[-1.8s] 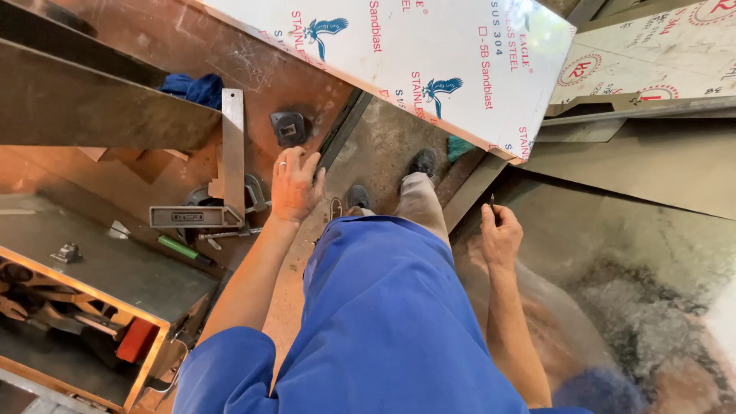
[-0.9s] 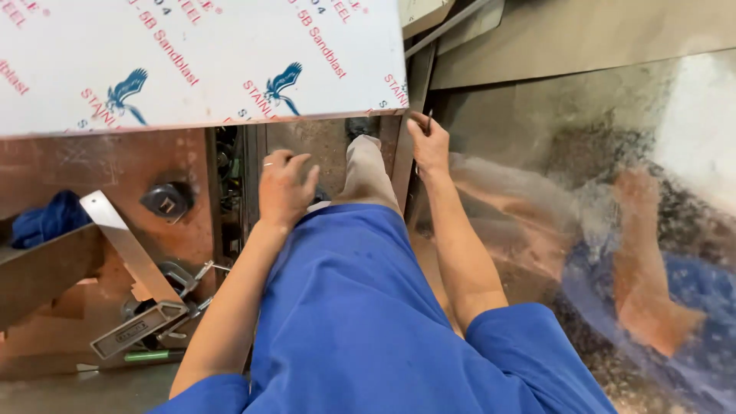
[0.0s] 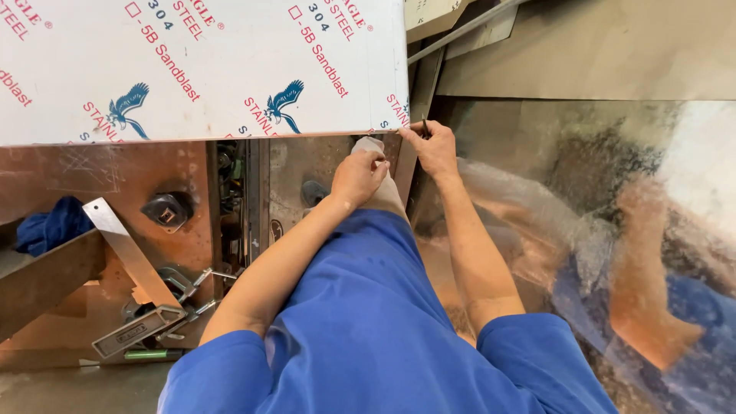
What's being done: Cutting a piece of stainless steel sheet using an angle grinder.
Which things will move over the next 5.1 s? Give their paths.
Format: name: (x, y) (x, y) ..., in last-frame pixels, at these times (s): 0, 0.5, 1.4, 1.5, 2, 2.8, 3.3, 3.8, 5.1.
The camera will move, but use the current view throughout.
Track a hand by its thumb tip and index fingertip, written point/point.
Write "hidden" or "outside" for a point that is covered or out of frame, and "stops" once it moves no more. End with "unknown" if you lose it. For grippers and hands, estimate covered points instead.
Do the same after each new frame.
steel try square: (138, 270) (138, 270) (138, 270) (138, 270) (138, 270) (137, 264) (122, 243) (378, 94) (387, 76)
left hand: (387, 165)/(384, 160) (391, 164)/(387, 158) (389, 135)/(387, 134) (387, 135)/(385, 132) (387, 127)/(383, 125) (166, 267)/(140, 278) (173, 262)/(150, 261) (381, 117)/(366, 114) (372, 164)/(391, 120)
right hand: (402, 130)/(409, 130) (403, 128)/(410, 129) (403, 127)/(408, 129) (402, 130)/(410, 132) (402, 126)/(409, 131) (422, 119)/(422, 126) (399, 167)/(402, 168) (376, 160)/(372, 160) (384, 135)/(382, 143)

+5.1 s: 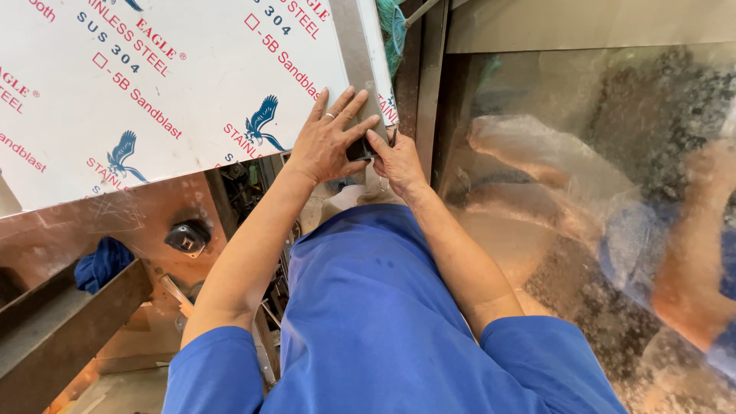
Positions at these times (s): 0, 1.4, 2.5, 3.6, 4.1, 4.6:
steel try square: (358, 75) (353, 83) (165, 368) (168, 339) stops
left hand: (365, 166)/(376, 117) (360, 160)/(362, 123) (214, 332)/(186, 342) (273, 248)/(259, 236) (357, 146)/(354, 132) (358, 124)/(355, 125)
right hand: (373, 133)/(373, 142) (420, 166)/(420, 159) (222, 289)/(216, 281) (282, 224)/(278, 204) (385, 143)/(385, 147) (381, 129)/(384, 119)

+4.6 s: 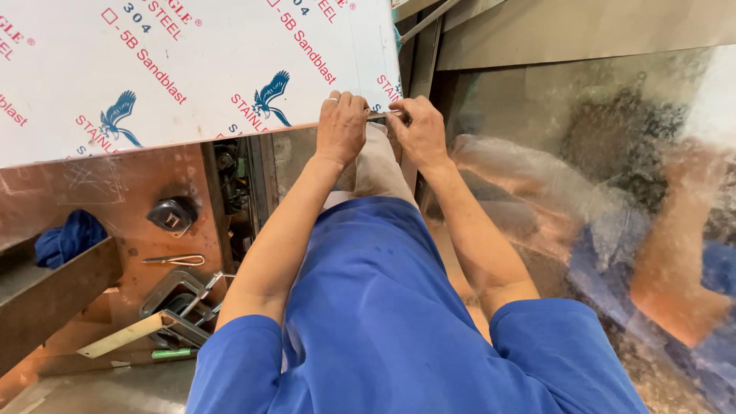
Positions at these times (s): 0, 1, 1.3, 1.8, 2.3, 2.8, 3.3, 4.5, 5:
strip of protective film: (370, 55) (374, 99) (377, 96) (373, 29) outside outside outside outside outside
left hand: (366, 111)/(363, 111) (380, 109)/(374, 98) (380, 97)/(377, 96) (378, 12)/(376, 7) outside outside outside outside outside
right hand: (389, 115)/(393, 106) (395, 94)/(402, 86) (394, 103)/(399, 106) (392, 102)/(400, 108) (393, 106)/(404, 110) (390, 26)/(403, 6) outside (418, 17)/outside (393, 28)/(391, 22)

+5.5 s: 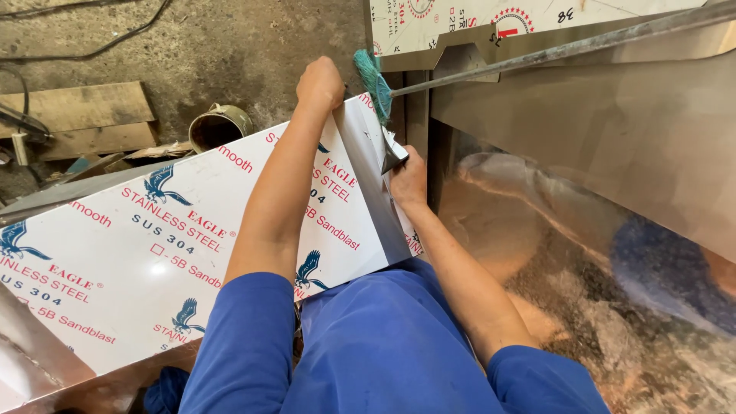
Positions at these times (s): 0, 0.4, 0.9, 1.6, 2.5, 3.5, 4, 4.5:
strip of protective film: (344, 92) (330, 81) (361, 90) (348, 223) (350, 215) (354, 202) (357, 229) (311, 304)
left hand: (331, 90)/(330, 80) (321, 70)/(318, 68) (361, 77)/(361, 75) (338, 225)/(345, 215) (343, 222)/(345, 209) (349, 206)/(349, 194) (357, 227)/(345, 201) (318, 303)/(306, 287)
right hand: (398, 159)/(394, 156) (400, 156)/(397, 151) (421, 139)/(419, 127) (393, 210)/(396, 198) (400, 149)/(407, 147) (366, 132)/(371, 125) (369, 238)/(369, 237) (314, 329)/(306, 311)

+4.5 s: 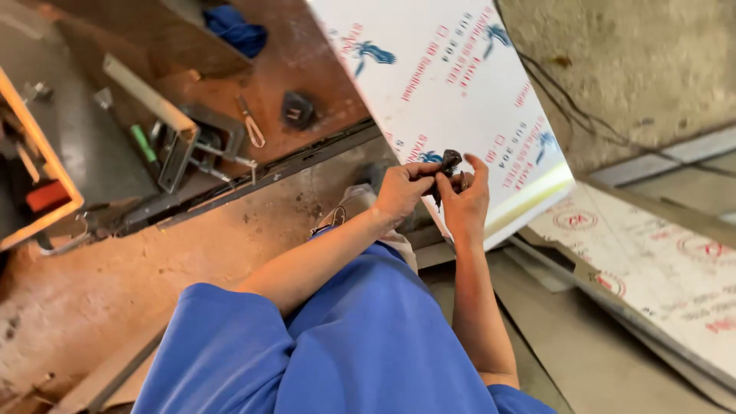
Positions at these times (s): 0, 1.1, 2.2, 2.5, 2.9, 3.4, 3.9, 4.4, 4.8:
strip of protective film: (447, 170) (157, 165) outside outside outside outside (35, 35) (237, 172) hidden
left hand: (433, 178)/(441, 165) (153, 161)/(156, 157) (46, 20)/(68, 32) outside outside outside outside/(32, 18) (244, 146)/(255, 136) (337, 114)/(346, 117)
right hand: (441, 175)/(456, 165) (206, 164)/(204, 171) (311, 223)/(323, 218) (341, 243)/(352, 242) (319, 255)/(325, 261) (310, 234)/(315, 239) (329, 271)/(329, 273) (373, 274)/(374, 273) (501, 289)/(504, 296)

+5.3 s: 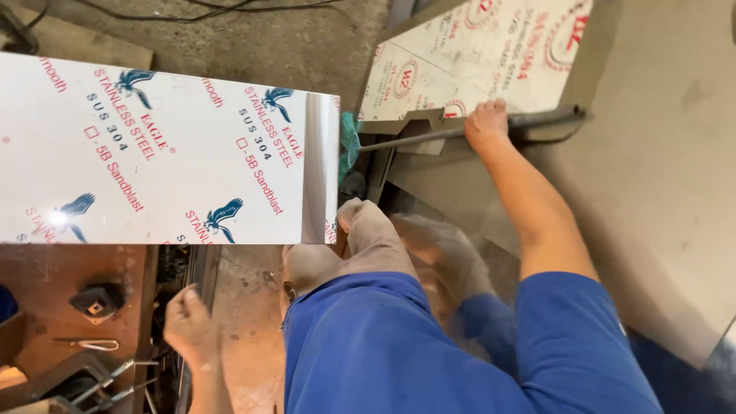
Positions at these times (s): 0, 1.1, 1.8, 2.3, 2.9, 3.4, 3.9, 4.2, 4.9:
broom with teal bristles: (454, 132) outside outside outside hidden hidden hidden hidden hidden
left hand: (190, 287)/(193, 283) (123, 205)/(125, 202) (255, 83)/(220, 75) (264, 101)/(224, 118) outside outside outside outside unknown
right hand: (478, 122)/(480, 118) outside outside outside outside outside outside unknown

